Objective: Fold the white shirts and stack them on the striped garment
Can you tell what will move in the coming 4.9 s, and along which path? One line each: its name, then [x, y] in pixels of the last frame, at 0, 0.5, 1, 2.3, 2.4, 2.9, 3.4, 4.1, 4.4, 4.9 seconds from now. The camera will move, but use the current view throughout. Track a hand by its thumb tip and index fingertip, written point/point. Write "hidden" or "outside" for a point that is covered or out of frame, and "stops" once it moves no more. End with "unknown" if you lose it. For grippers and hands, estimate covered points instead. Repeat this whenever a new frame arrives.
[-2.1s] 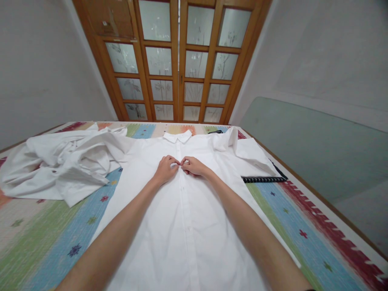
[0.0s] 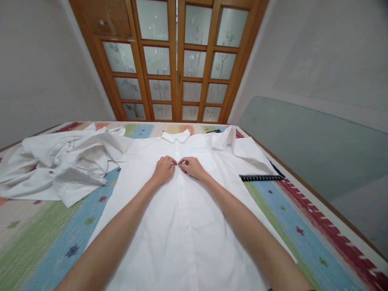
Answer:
left hand: [173, 166]/[176, 166] [171, 169]/[176, 165] [175, 181]/[176, 170] [177, 191]/[180, 190] [178, 190]/[181, 191] [179, 191]/[179, 193] [183, 189]/[180, 192] [181, 190]/[180, 193] stops
right hand: [181, 167]/[178, 167] [177, 178]/[175, 177] [178, 203]/[175, 195] [187, 189]/[187, 190] [186, 190]/[187, 190] [185, 190]/[186, 190] [184, 189]/[185, 190] stops

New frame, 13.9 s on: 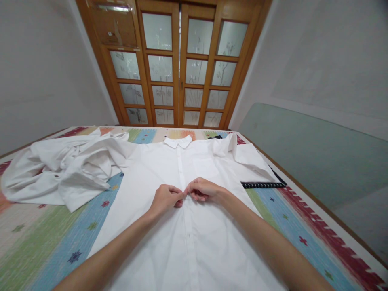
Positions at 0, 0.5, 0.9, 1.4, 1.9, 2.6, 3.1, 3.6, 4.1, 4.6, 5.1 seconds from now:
left hand: [186, 194]/[183, 197] [187, 194]/[184, 197] [183, 195]/[184, 198] [182, 195]/[183, 198] [184, 195]/[184, 198] [182, 197]/[182, 202] [182, 198]/[180, 205] [182, 197]/[182, 203] [182, 197]/[182, 202] [180, 194]/[181, 195] [179, 196]/[185, 191]
right hand: [190, 192]/[186, 196] [190, 191]/[186, 196] [189, 191]/[187, 197] [189, 197]/[187, 198] [188, 198]/[187, 199] [187, 196]/[188, 197] [187, 197]/[187, 197] [189, 199]/[187, 198] [187, 197]/[187, 197] [185, 192]/[186, 191] [187, 204]/[184, 199]

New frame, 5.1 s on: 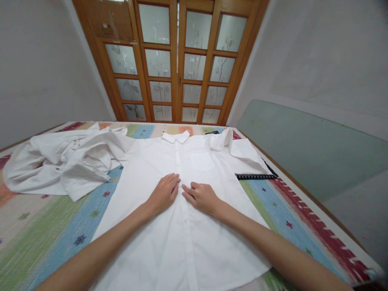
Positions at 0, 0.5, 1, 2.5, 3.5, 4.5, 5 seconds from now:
left hand: [177, 186]/[182, 182] [176, 200]/[182, 190] [175, 221]/[183, 205] [185, 224]/[181, 233] [187, 224]/[181, 231] [187, 221]/[178, 232] [187, 221]/[179, 230]
right hand: [184, 194]/[182, 190] [191, 234]/[183, 226] [188, 242]/[190, 243] [193, 226]/[190, 226] [189, 226]/[188, 225] [189, 220]/[189, 223] [188, 220]/[189, 223]

